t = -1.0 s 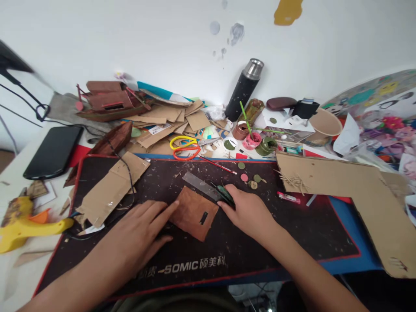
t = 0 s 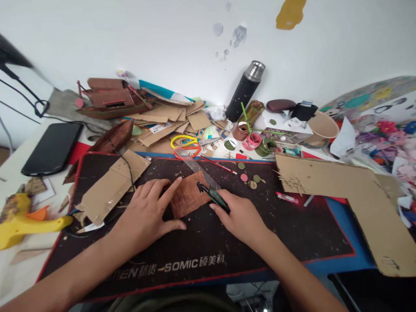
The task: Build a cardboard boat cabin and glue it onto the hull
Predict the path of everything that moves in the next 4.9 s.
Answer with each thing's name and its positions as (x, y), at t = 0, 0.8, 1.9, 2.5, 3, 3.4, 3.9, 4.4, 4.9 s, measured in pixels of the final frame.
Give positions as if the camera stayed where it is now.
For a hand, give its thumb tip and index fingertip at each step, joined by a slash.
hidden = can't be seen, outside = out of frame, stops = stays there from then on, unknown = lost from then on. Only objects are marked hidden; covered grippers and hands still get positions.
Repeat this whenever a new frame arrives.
brown painted cardboard panel with slot: (189, 195) (188, 187) (185, 189) (189, 186) stops
green and black utility knife: (218, 198) (206, 205) (202, 198) (199, 205) (196, 204) stops
left hand: (185, 220)/(179, 178) (173, 182)/(184, 173) (174, 183)/(176, 180) (178, 182)/(184, 171) (178, 182)/(185, 171) (179, 181)/(184, 172) (179, 182)/(187, 171) (179, 182)/(185, 172) (179, 182)/(184, 173)
right hand: (213, 204)/(213, 200) (206, 211)/(200, 203) (198, 205)/(195, 196) (201, 215)/(195, 198) stops

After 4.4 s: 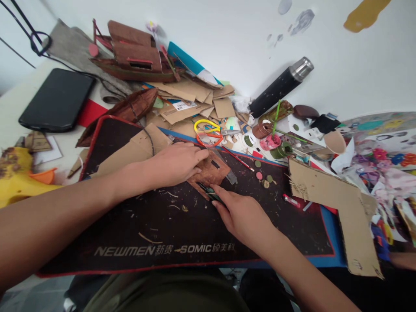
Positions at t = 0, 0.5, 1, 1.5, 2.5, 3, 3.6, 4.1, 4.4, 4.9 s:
brown painted cardboard panel with slot: (208, 175) (208, 175) (208, 175) (208, 174) (208, 174) (208, 174) (207, 176) (201, 175) (199, 181) (205, 184)
green and black utility knife: (211, 192) (211, 192) (210, 191) (210, 190) (214, 193) (220, 195) (231, 182) (232, 178) (230, 177) (228, 173)
left hand: (198, 168)/(203, 160) (198, 169)/(203, 160) (198, 169)/(203, 161) (199, 168)/(203, 162) (199, 170)/(202, 162) (198, 169)/(200, 162) (199, 175)/(214, 157) (199, 190)/(209, 162) (187, 202)/(205, 165) (195, 196)/(204, 169)
right hand: (216, 202)/(210, 186) (217, 203)/(210, 187) (218, 201)/(212, 191) (223, 204)/(213, 192) (223, 202)/(217, 197) (223, 202)/(216, 192) (227, 189)/(228, 173) (227, 186)/(230, 172) (227, 185)/(230, 174) (227, 182)/(231, 174)

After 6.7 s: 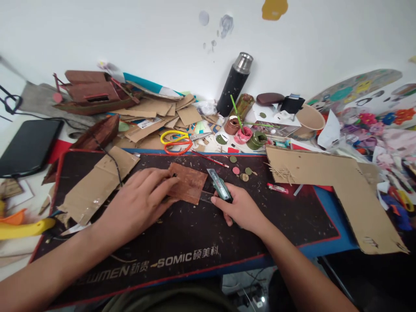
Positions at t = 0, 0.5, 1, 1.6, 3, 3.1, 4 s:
clear plastic ruler: (200, 195) (190, 195) stops
green and black utility knife: (220, 185) (224, 196) (221, 197) (222, 196) (223, 192) stops
left hand: (173, 197)/(177, 182) (180, 202)/(192, 197) (177, 204)/(191, 199) (176, 207)/(191, 199) (181, 200)/(191, 193) (181, 201)/(191, 193) (180, 206)/(193, 198)
right hand: (211, 199)/(217, 200) (217, 204)/(223, 204) (216, 207)/(222, 205) (216, 206)/(222, 206) (217, 203)/(219, 202) stops

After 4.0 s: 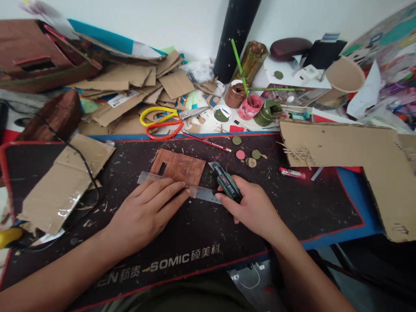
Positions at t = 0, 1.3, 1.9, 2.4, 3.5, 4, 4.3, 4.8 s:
green and black utility knife: (226, 183) (219, 189) (211, 190) (211, 189) (209, 190) (209, 188) (213, 191) (213, 189)
right hand: (218, 195)/(220, 193) (220, 200)/(213, 187) (220, 198)/(218, 193) (218, 196)/(220, 193) (225, 197)/(221, 194) (220, 195)/(218, 190) (222, 197)/(223, 193) (221, 196)/(223, 192)

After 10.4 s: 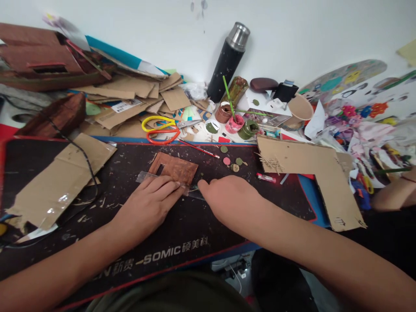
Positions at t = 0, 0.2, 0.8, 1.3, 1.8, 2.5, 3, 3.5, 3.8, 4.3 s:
brown painted cardboard panel with slot: (172, 173) (172, 174) (171, 174) (174, 181) (173, 181) (146, 147) (150, 149) (153, 166) (156, 168) (154, 170)
clear plastic ruler: (175, 186) (175, 187) (176, 188) (175, 199) (167, 207) stops
green and black utility knife: (196, 188) (198, 188) (206, 169) (199, 162) (195, 164) (191, 162) hidden hidden hidden hidden
left hand: (172, 197)/(185, 190) (172, 196)/(185, 190) (171, 194)/(183, 189) (169, 193)/(177, 189) (169, 173)/(173, 163) (136, 139)/(132, 132) (142, 146)/(140, 137) (146, 153)/(150, 148) (147, 156)/(146, 160) (148, 155)/(146, 154)
right hand: (216, 194)/(206, 192) (212, 194)/(207, 191) (202, 175)/(203, 167) (197, 169)/(200, 159) (199, 168)/(198, 164) (195, 165)/(190, 166) (169, 131)/(175, 149) (167, 149)/(175, 163) (170, 150)/(172, 161) (169, 152)/(173, 163)

